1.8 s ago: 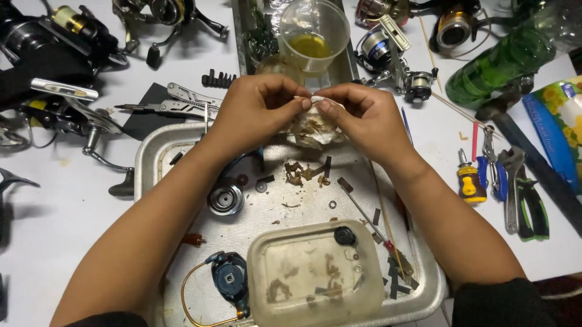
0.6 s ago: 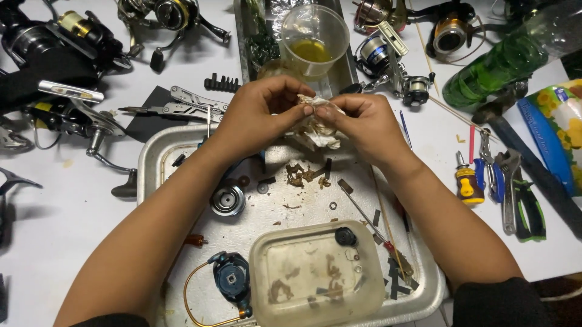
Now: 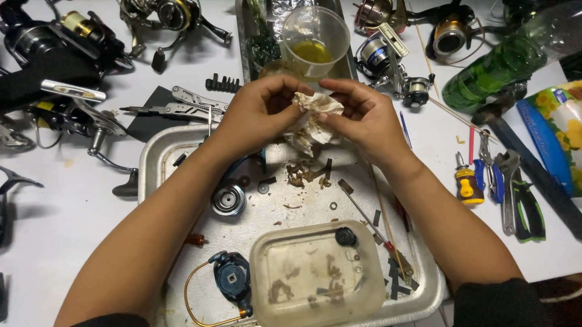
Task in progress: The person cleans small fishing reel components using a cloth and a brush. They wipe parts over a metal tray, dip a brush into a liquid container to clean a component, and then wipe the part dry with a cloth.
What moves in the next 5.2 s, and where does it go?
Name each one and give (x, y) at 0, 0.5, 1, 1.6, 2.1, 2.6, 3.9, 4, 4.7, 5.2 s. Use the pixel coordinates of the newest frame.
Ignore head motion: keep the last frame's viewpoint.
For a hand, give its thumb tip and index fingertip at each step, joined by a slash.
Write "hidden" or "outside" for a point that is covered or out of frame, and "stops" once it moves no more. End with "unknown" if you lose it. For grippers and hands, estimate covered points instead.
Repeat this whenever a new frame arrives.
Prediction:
stained white cloth: (314, 123) (317, 127) (317, 122) (319, 116) (319, 102) (317, 101) (326, 109) (326, 109) (320, 106) (327, 109)
small brown washer: hidden hidden hidden (308, 91) (312, 95) (297, 75) (317, 116) (315, 112) hidden hidden
left hand: (306, 114)/(312, 95) (303, 99)/(305, 95) (315, 107)/(309, 89) (306, 94)/(305, 92) (310, 100)/(313, 98) (294, 83)/(298, 85) (313, 120)/(310, 113) (312, 117)/(309, 109) (305, 105)/(300, 71) (293, 89)/(301, 106)
right hand: (314, 121)/(320, 83) (322, 102)/(317, 90) (330, 100)/(324, 82) (335, 96)/(328, 79) (331, 101)/(334, 69) (335, 113)/(332, 72) (341, 109)/(342, 62) (344, 111)/(343, 59) (322, 111)/(344, 64) (337, 114)/(369, 74)

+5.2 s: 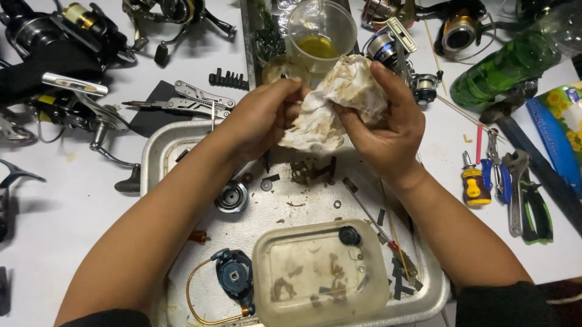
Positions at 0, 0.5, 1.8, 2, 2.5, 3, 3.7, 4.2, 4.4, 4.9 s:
stained white cloth: (335, 104) (332, 109) (328, 127) (326, 128) (324, 129) (319, 134) (320, 138) (319, 135) (323, 135) (324, 138)
left hand: (300, 84)/(308, 101) (314, 102)/(313, 116) (318, 112)/(318, 107) (316, 112)/(319, 109) (316, 108)/(319, 102) (315, 109)/(320, 105) (319, 112)/(322, 110) (314, 110)/(317, 108) (319, 117)/(320, 111) (320, 119)/(322, 112)
right hand: (344, 111)/(380, 70) (331, 127)/(372, 78) (329, 106)/(332, 109) (325, 108)/(327, 105) (330, 105)/(330, 106) (323, 112)/(325, 113) (326, 112)/(324, 121) (327, 108)/(333, 111) (333, 103)/(337, 110) (328, 109)/(331, 108)

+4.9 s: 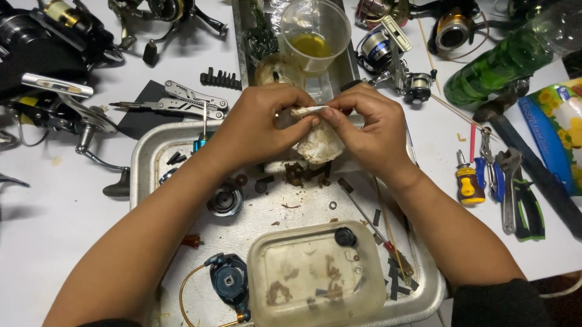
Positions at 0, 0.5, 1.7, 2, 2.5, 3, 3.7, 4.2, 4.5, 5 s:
stained white cloth: (318, 139) (317, 138) (314, 114) (312, 124) (312, 115) (327, 97) (331, 96) (331, 99) (440, 80) (439, 170)
small brown washer: hidden hidden hidden hidden hidden (320, 106) (304, 89) (290, 75) (273, 51) (252, 106)
left hand: (314, 119)/(315, 112) (310, 119)/(315, 113) (285, 91)/(303, 71) (305, 127)/(324, 76) (299, 91)/(304, 93) (305, 114)/(312, 86) (315, 115)/(314, 104) (285, 75)/(289, 72) (265, 46)/(266, 35) (250, 106)/(252, 100)
right hand: (322, 109)/(325, 108) (319, 110)/(321, 109) (328, 108)/(336, 75) (324, 118)/(328, 93) (319, 128)/(311, 115) (347, 86)/(336, 90) (347, 87)/(334, 82) (350, 83)/(341, 86) (467, 63)/(472, 60) (440, 184)/(448, 155)

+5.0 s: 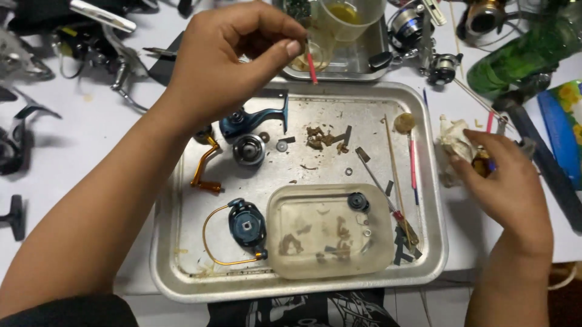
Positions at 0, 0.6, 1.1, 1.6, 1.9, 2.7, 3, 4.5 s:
stained white cloth: (457, 145) (438, 139) stops
small brown washer: (301, 45) (250, 125) (244, 144) (244, 147) (249, 148) stops
grey metal washer: (282, 145) hidden hidden hidden hidden hidden hidden (455, 118)
left hand: (298, 46)/(301, 40) (239, 124)/(245, 93) (203, 105)/(206, 90) (217, 116)/(219, 106) (217, 117)/(219, 106) (222, 118)/(219, 107) (219, 115)/(219, 105) (213, 112)/(214, 104)
right hand: (456, 159)/(467, 134) (257, 129)/(252, 122) (248, 143)/(241, 140) (264, 136)/(246, 138) (267, 130)/(257, 129) (284, 151)/(284, 138) (289, 141)/(293, 142) (450, 118)/(456, 105)

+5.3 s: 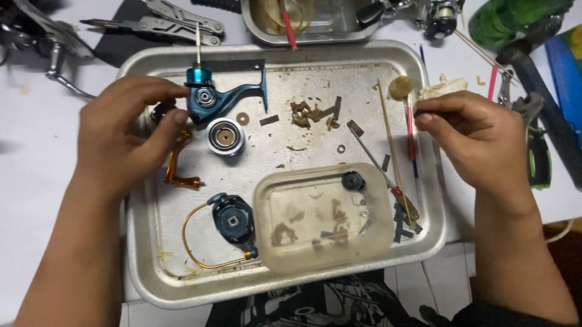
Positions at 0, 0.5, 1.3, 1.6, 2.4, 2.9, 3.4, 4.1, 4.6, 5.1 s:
small brown washer: (225, 136) (225, 136) (217, 135) (188, 114) (139, 83) (147, 85) (161, 90) (186, 88) (175, 93) (167, 95)
silver reel spool: (226, 137) (226, 137) (218, 136) (189, 113) (137, 79) (148, 81) (160, 86) (189, 89) (174, 88) (168, 91)
grey metal washer: (419, 112) hidden hidden hidden hidden hidden hidden hidden (256, 150) (260, 149)
left hand: (185, 107)/(184, 95) (227, 161)/(223, 113) (222, 166)/(216, 111) (204, 147)/(183, 90) (161, 110)/(116, 49) (169, 116)/(123, 55) (182, 111)/(142, 61) (204, 114)/(171, 95) (195, 117)/(161, 67) (189, 119)/(160, 67)
right hand: (418, 120)/(420, 106) (322, 138)/(308, 126) (275, 146)/(267, 139) (276, 139)/(264, 134) (360, 98)/(352, 91) (432, 96)/(432, 90) (387, 121)/(380, 115) (256, 164)/(250, 157) (258, 160)/(247, 150) (260, 92)/(253, 87)

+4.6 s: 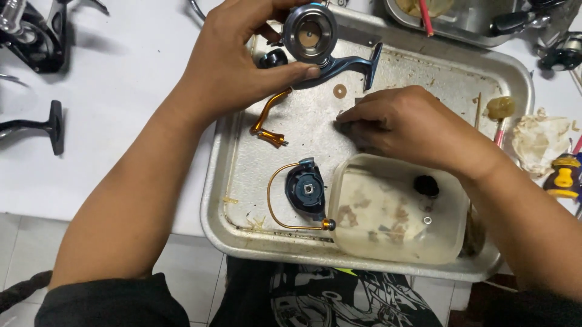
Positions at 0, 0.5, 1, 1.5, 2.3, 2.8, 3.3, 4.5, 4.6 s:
small brown washer: (309, 39) (309, 38) hidden hidden hidden (378, 92) (382, 96) (374, 92) (372, 90)
silver reel spool: (309, 34) (310, 34) (323, 53) (349, 68) (401, 57) (332, 43) (334, 69) (328, 93) (327, 98)
left hand: (315, 71)/(307, 7) (315, 71)/(317, 5) (325, 70)/(345, 27) (326, 83)/(384, 30) (360, 66)/outside (336, 84)/outside (336, 105)/(350, 48) (328, 127)/(342, 78) (326, 130)/(341, 80)
right hand: (347, 135)/(336, 122) (382, 66)/(377, 58) (379, 75)/(352, 55) (381, 77)/(348, 63) (397, 59)/(369, 60) (393, 95)/(385, 67) (395, 94)/(388, 71) (388, 89)/(382, 71) (386, 88)/(382, 70)

